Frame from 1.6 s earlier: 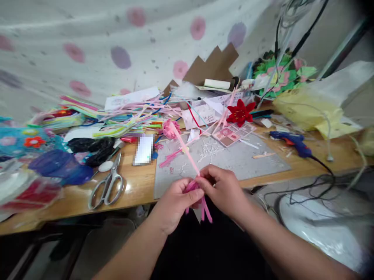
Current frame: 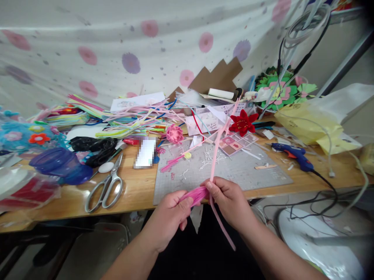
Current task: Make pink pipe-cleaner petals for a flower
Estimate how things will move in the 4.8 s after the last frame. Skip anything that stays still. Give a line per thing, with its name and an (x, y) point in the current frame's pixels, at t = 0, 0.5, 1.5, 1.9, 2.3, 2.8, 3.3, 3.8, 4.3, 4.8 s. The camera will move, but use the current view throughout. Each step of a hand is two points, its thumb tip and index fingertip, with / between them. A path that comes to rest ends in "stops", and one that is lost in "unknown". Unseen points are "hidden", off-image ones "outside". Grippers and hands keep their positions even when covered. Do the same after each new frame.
pink pipe-cleaner petal with pale pink edge: (197, 196) (192, 205) (204, 207) (207, 204) (200, 192) (197, 191) (194, 192) (195, 193) (192, 192) (177, 184)
left hand: (195, 195)/(199, 206) (198, 201)/(204, 212) (205, 200)/(203, 214) (210, 200)/(216, 210) (212, 200)/(214, 206) (207, 197)/(208, 205) (203, 197)/(211, 204) (206, 199)/(211, 207) (204, 198)/(211, 205) (188, 184)/(192, 185)
right hand: (206, 183)/(205, 197) (198, 202)/(198, 214) (203, 197)/(201, 196) (199, 200)/(199, 187) (191, 191)/(192, 176) (197, 178)/(202, 189) (196, 180)/(205, 191) (197, 181)/(206, 191) (196, 182)/(197, 186) (202, 196)/(192, 188)

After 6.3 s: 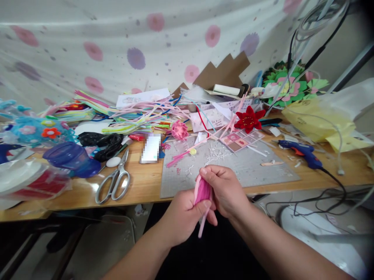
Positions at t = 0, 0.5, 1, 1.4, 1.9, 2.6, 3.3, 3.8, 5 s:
pink pipe-cleaner petal with pale pink edge: (203, 191) (202, 198) (202, 194) (201, 182) (202, 186) (207, 182) (204, 177) (196, 182) (194, 192)
left hand: (211, 199)/(214, 213) (211, 207)/(214, 219) (212, 200)/(214, 201) (205, 189)/(206, 204) (205, 197)/(208, 214) (202, 192)/(205, 214) (206, 197)/(200, 198) (192, 167)/(193, 172) (204, 178)/(201, 193)
right hand: (199, 167)/(202, 183) (201, 186)/(197, 192) (201, 181)/(204, 188) (200, 174)/(190, 169) (211, 203)/(186, 192) (209, 201)/(189, 190) (204, 188)/(199, 201) (203, 190)/(210, 202) (206, 191)/(197, 176)

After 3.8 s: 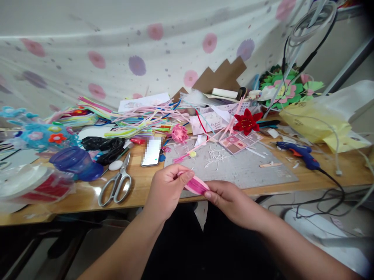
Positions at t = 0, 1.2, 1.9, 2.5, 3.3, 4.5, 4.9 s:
pink pipe-cleaner petal with pale pink edge: (195, 185) (193, 194) (188, 203) (184, 208) (186, 190) stops
left hand: (191, 170)/(192, 175) (203, 182)/(200, 196) (205, 204)/(201, 205) (208, 202)/(198, 205) (182, 181)/(179, 191) (188, 178)/(187, 188) (194, 187)/(189, 185)
right hand: (202, 192)/(209, 205) (204, 193)/(196, 179) (202, 196)/(206, 192) (201, 199)/(207, 198) (204, 190)/(209, 194) (198, 190)/(195, 182) (197, 190)/(199, 189)

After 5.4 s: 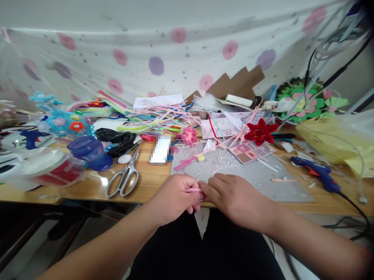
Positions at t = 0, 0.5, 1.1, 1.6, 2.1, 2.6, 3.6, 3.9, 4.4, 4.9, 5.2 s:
pink pipe-cleaner petal with pale pink edge: (195, 192) (190, 194) (185, 183) (188, 177) (189, 174) (199, 185) (209, 190) (208, 189) (209, 190) (210, 186) (211, 187)
left hand: (204, 193)/(199, 203) (196, 189)/(192, 194) (179, 171)/(180, 179) (189, 177)/(191, 180) (200, 182)/(203, 178) (204, 193)/(207, 203) (209, 202)/(209, 217) (209, 201)/(209, 217) (210, 205)/(206, 216) (209, 203)/(208, 220) (205, 197)/(205, 216)
right hand: (208, 198)/(206, 195) (203, 193)/(209, 201) (198, 190)/(199, 195) (199, 187)/(202, 196) (199, 188)/(196, 197) (205, 181)/(204, 188) (202, 183)/(207, 192) (199, 188)/(204, 193) (199, 194)/(206, 200) (199, 190)/(206, 197) (201, 189)/(204, 196)

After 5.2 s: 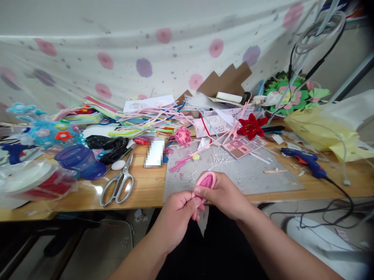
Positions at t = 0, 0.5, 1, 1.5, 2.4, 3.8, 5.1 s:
pink pipe-cleaner petal with pale pink edge: (205, 185) (205, 188) (207, 187) (207, 189) (199, 179) (203, 188) (199, 179)
left hand: (200, 195)/(201, 214) (201, 197)/(204, 213) (203, 194)/(207, 210) (205, 195)/(208, 210) (197, 188)/(203, 202) (201, 194)/(205, 213) (200, 188)/(201, 210)
right hand: (194, 189)/(199, 195) (201, 179)/(207, 189) (199, 176)/(202, 181) (204, 174)/(204, 177) (205, 178)/(211, 187) (201, 174)/(192, 184) (199, 192)/(180, 188)

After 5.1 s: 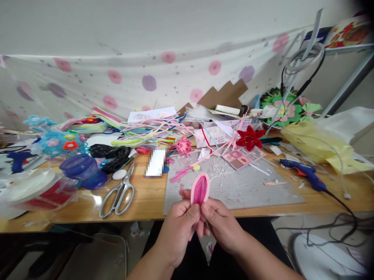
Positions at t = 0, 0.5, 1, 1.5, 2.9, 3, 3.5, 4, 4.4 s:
pink pipe-cleaner petal with pale pink edge: (200, 191) (201, 192) (198, 191) (200, 194) (197, 195) (196, 192) (195, 190) (191, 193) (191, 195)
left hand: (201, 200)/(203, 223) (207, 210)/(207, 215) (195, 179)/(196, 187) (198, 186)/(198, 192) (194, 189)/(194, 195) (193, 187)/(194, 191) (190, 187)/(193, 187) (189, 187)/(190, 191) (187, 186)/(190, 191)
right hand: (201, 204)/(181, 200) (203, 199)/(192, 212) (204, 200)/(203, 211) (208, 197)/(215, 213) (205, 197)/(213, 214) (205, 194)/(213, 212) (204, 191)/(211, 209) (199, 194)/(206, 212) (198, 197)/(204, 215)

